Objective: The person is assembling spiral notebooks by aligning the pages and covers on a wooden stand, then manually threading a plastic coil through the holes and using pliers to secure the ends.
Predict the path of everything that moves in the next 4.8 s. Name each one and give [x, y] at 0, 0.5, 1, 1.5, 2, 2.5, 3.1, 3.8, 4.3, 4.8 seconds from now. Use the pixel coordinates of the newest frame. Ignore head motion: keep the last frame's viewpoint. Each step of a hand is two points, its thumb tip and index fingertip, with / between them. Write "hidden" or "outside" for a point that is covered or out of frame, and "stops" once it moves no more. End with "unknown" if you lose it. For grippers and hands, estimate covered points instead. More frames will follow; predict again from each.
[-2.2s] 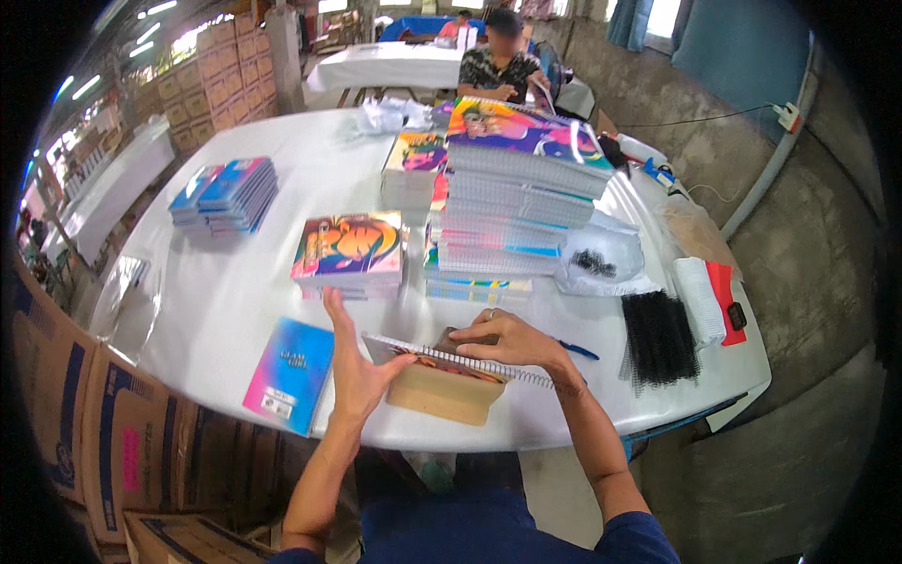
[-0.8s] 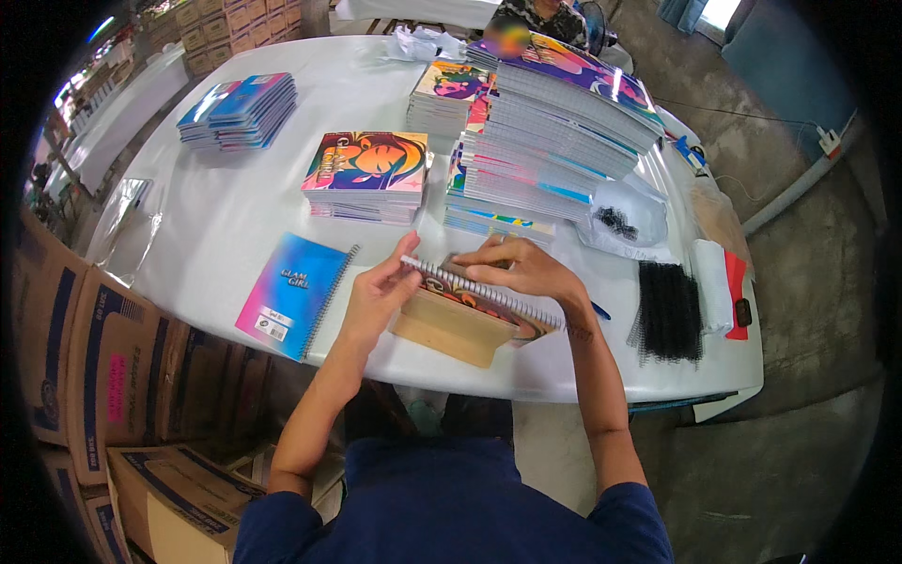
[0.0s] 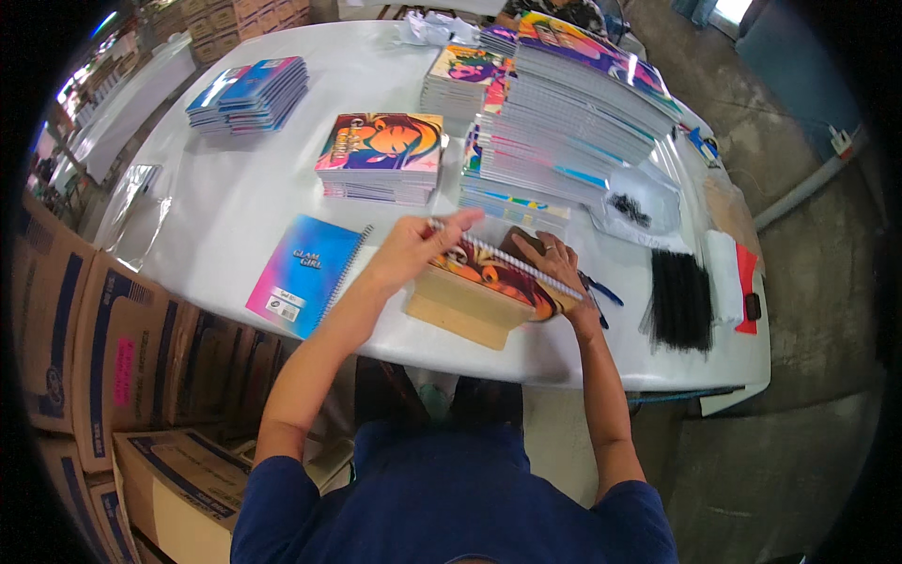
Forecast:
Glam Girl notebook: [499, 275] [456, 268] [456, 253] [428, 235] [369, 210] [290, 278] [301, 274] stops
Glam Girl notebook: [381, 142] [381, 142] [381, 142] [381, 142] [381, 142] [381, 142] [381, 142] [372, 150] [370, 180] [513, 237]
blue-handled pliers: [598, 295] [593, 293] [514, 346] [563, 296] [583, 279] stops
black spiral coil: [507, 258] [501, 294] [508, 276] [435, 228] [357, 180] [253, 281] [262, 265] stops
left hand: [458, 227]/[470, 218] [477, 322]/[499, 273] [472, 312]/[500, 271] [413, 260]/[413, 207] [265, 248]/[286, 179] [272, 259]/[272, 228] [352, 220]/[345, 163] [373, 182]/[392, 146] [336, 200]/[280, 167] [443, 209]/[470, 189]
right hand: [515, 279]/[519, 239] [584, 309]/[599, 285] [508, 364]/[515, 329] [569, 306]/[561, 296] [474, 286]/[513, 203] [311, 353]/[297, 330] [414, 384]/[403, 369] [459, 199]/[433, 216] [419, 186]/[424, 174] [569, 276]/[567, 281]

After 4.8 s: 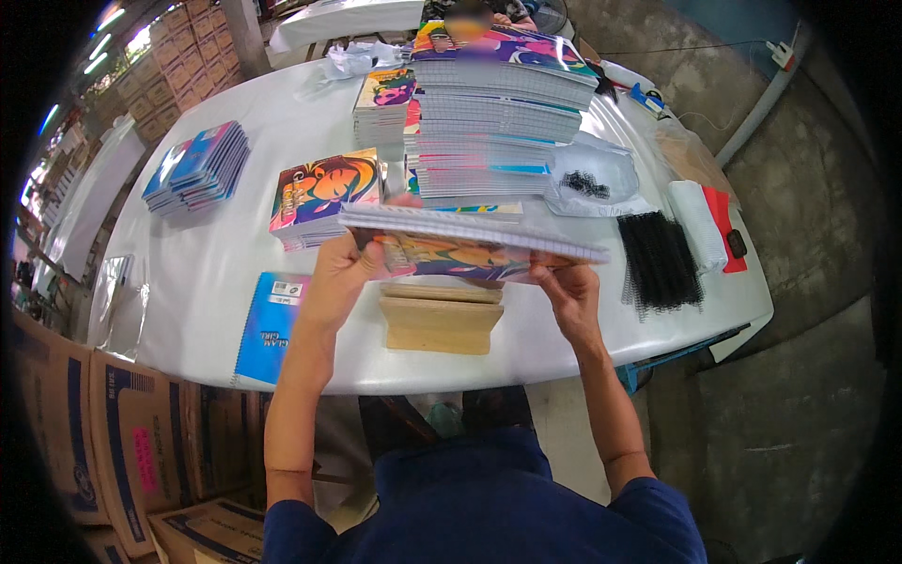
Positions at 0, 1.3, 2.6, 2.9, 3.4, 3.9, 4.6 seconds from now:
Glam Girl notebook: [458, 248] [430, 301] [432, 295] [425, 297] stops
brown rubber pad: [485, 257] [485, 257] [485, 257] [485, 257] [485, 257] [485, 257] [506, 277]
black spiral coil: hidden hidden [638, 267] [583, 272] [571, 285] [571, 307] [540, 293]
left hand: [380, 241]/[407, 212] [399, 315]/[364, 272] [324, 302]/[279, 255] [487, 292]/[486, 230] [501, 292]/[501, 249] [512, 315]/[521, 269] [502, 303]/[490, 215]
right hand: [531, 269]/[531, 275] [464, 317]/[484, 282] [640, 240]/[640, 228] [564, 257]/[557, 246] [535, 284]/[526, 273] [518, 312]/[522, 301] [531, 283]/[503, 273]

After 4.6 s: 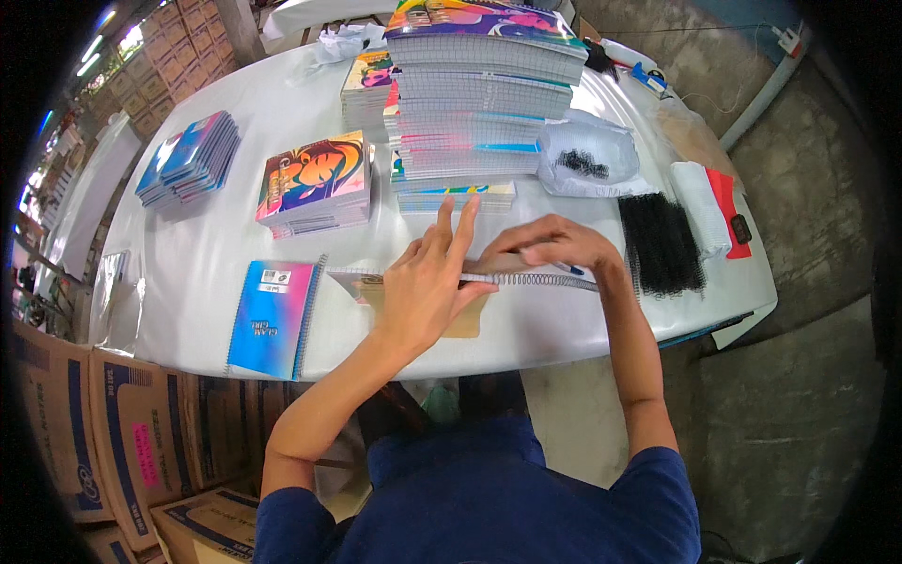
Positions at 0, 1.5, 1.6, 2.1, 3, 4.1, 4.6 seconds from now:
Glam Girl notebook: [410, 286] [420, 282] [420, 281] [418, 279] [429, 279] [412, 279] [405, 261]
blue-handled pliers: [574, 269] [574, 269] [574, 269] [574, 269] [574, 269] [552, 253] [478, 344]
brown rubber pad: [496, 262] [461, 250] [466, 252] [438, 250] [399, 250] [481, 246] [481, 246]
black spiral coil: [533, 279] [497, 269] [499, 270] [493, 268] [453, 266] [459, 285] [463, 269]
left hand: [492, 289]/[476, 198] [444, 288]/[418, 196] [441, 287]/[415, 196] [415, 284]/[380, 194] [383, 277]/[301, 222] [430, 328]/[433, 273] [455, 318]/[451, 270]
right hand: [521, 268]/[495, 257] [481, 248]/[459, 249] [478, 249]/[457, 248] [454, 250]/[438, 243] [417, 237]/[400, 237] [553, 271]/[560, 241] [474, 364]/[479, 326]

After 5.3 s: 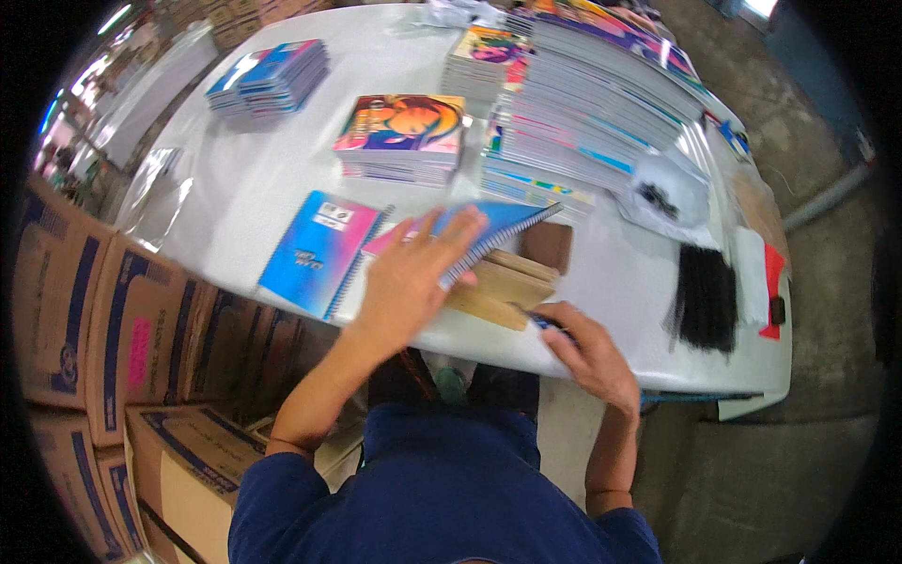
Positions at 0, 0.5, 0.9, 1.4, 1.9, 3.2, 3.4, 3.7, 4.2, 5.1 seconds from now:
Glam Girl notebook: [454, 237] [319, 248] [325, 251] [315, 252] stops
Glam Girl notebook: [402, 123] [402, 123] [402, 123] [391, 124] [403, 148] [485, 260] [485, 260] [485, 260] [483, 260] [479, 268]
blue-handled pliers: [544, 323] [605, 260] [598, 247] [592, 247] [629, 265] stops
black spiral coil: [499, 238] [353, 254] [363, 263] [355, 260] stops
black spiral coil: hidden hidden hidden hidden hidden hidden hidden [680, 291] [633, 287] [601, 326]
left hand: [448, 266]/[464, 211] [341, 318]/[340, 268] [336, 331]/[348, 296] [414, 168]/[415, 116] [417, 182]/[423, 146] [405, 239]/[365, 188] [374, 231]/[337, 191] [358, 218]/[320, 172] [563, 286]/[576, 225] [579, 309]/[600, 265]
right hand: [546, 329]/[539, 316] [605, 266]/[613, 255] [598, 257]/[611, 242] [605, 249]/[612, 238] [463, 159]/[455, 169] [663, 261]/[674, 256] [677, 266]/[682, 265] [685, 263]/[686, 258] [606, 276]/[603, 263] [567, 261]/[566, 248]

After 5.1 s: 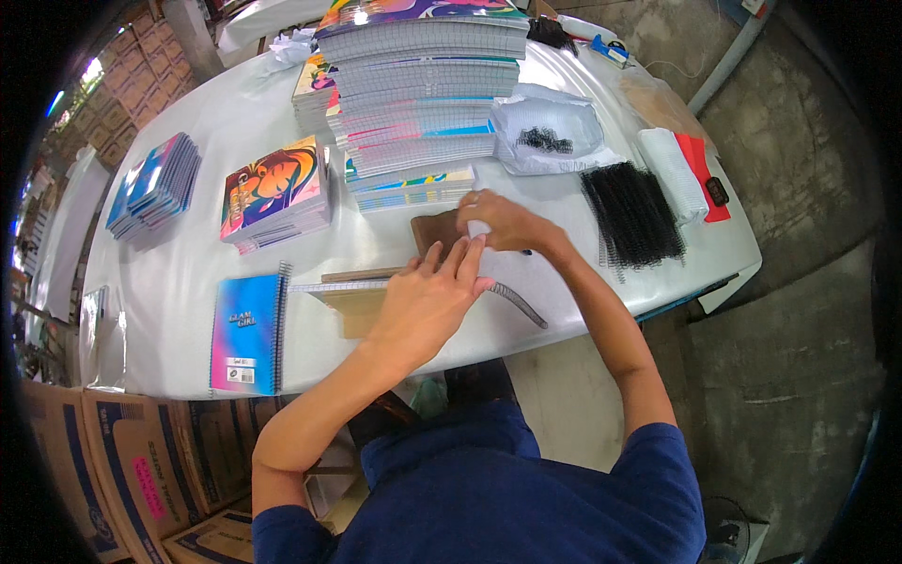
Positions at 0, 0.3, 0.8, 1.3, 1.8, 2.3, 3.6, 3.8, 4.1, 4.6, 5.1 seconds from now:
Glam Girl notebook: [383, 290] [381, 291] [380, 282] [381, 284] [382, 279] [385, 277] [379, 265] [378, 265] [389, 273] [392, 272] [399, 273]
brown rubber pad: [440, 233] [456, 220] [462, 242] [437, 244] [427, 244] [419, 239] [400, 265] [419, 241] [400, 223] [384, 241] [368, 233]
black spiral coil: [513, 296] [501, 281] [499, 256] [478, 257] [476, 257] [471, 251] [422, 251] [408, 250] [436, 257] [402, 257] [386, 265]
left hand: [484, 290]/[485, 239] [465, 292]/[462, 218] [459, 284]/[427, 185] [442, 284]/[399, 186] [420, 282]/[378, 189] [408, 284]/[364, 190] [358, 270]/[268, 224] [354, 271]/[264, 228] [354, 274]/[263, 235] [359, 276]/[264, 237] [339, 277]/[273, 238]
right hand: [465, 245]/[459, 232] [464, 242]/[448, 218] [476, 254]/[455, 245] [473, 241]/[442, 240] [447, 246]/[427, 246] [434, 244]/[413, 242] [433, 296]/[373, 250] [437, 297]/[388, 246] [426, 278]/[375, 224] [404, 239]/[385, 237] [386, 228]/[363, 233]

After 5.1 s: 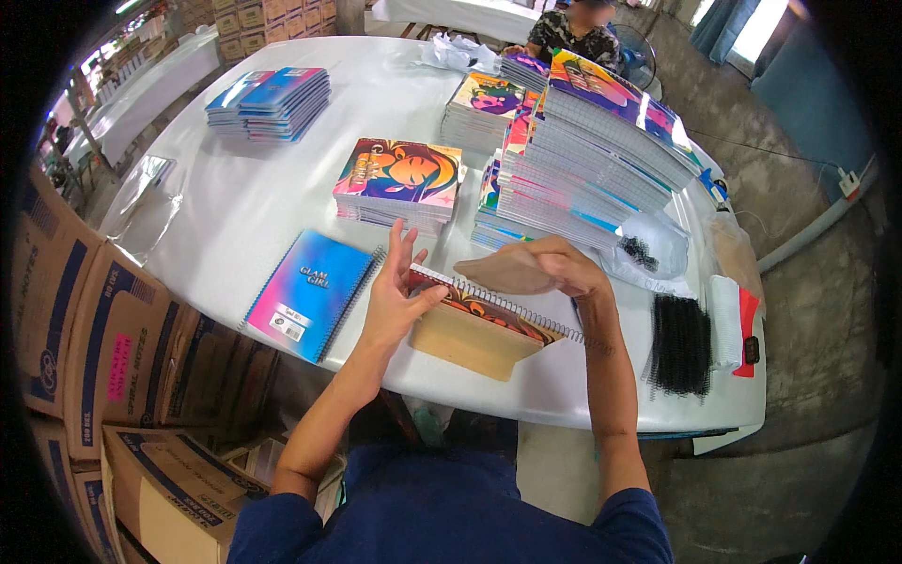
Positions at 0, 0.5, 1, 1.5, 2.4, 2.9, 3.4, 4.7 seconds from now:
Glam Girl notebook: [485, 310] [488, 311] [506, 307] [483, 294] [472, 289] [287, 232] [354, 251] [304, 293]
blue-handled pliers: [605, 325] [605, 325] [605, 325] [593, 306] [510, 379] [581, 308] [583, 321] [583, 321]
brown rubber pad: [505, 269] [476, 273] [527, 279] [535, 293] stops
black spiral coil: [503, 303] [495, 302] [514, 299] [527, 331] [517, 312] [279, 216] [317, 217] [266, 274]
left hand: [452, 291]/[398, 220] [439, 284]/[395, 225] [462, 276]/[472, 246] [497, 360]/[520, 315] [481, 334]/[497, 289] [261, 264]/[243, 226] [246, 235]/[277, 183] [411, 217]/[423, 181]
right hand: [526, 274]/[490, 264] [481, 276]/[470, 270] [520, 297]/[525, 270] [581, 318]/[594, 302] [521, 372]/[504, 376] [583, 313]/[595, 296] [380, 290]/[390, 250] [493, 317]/[484, 310]

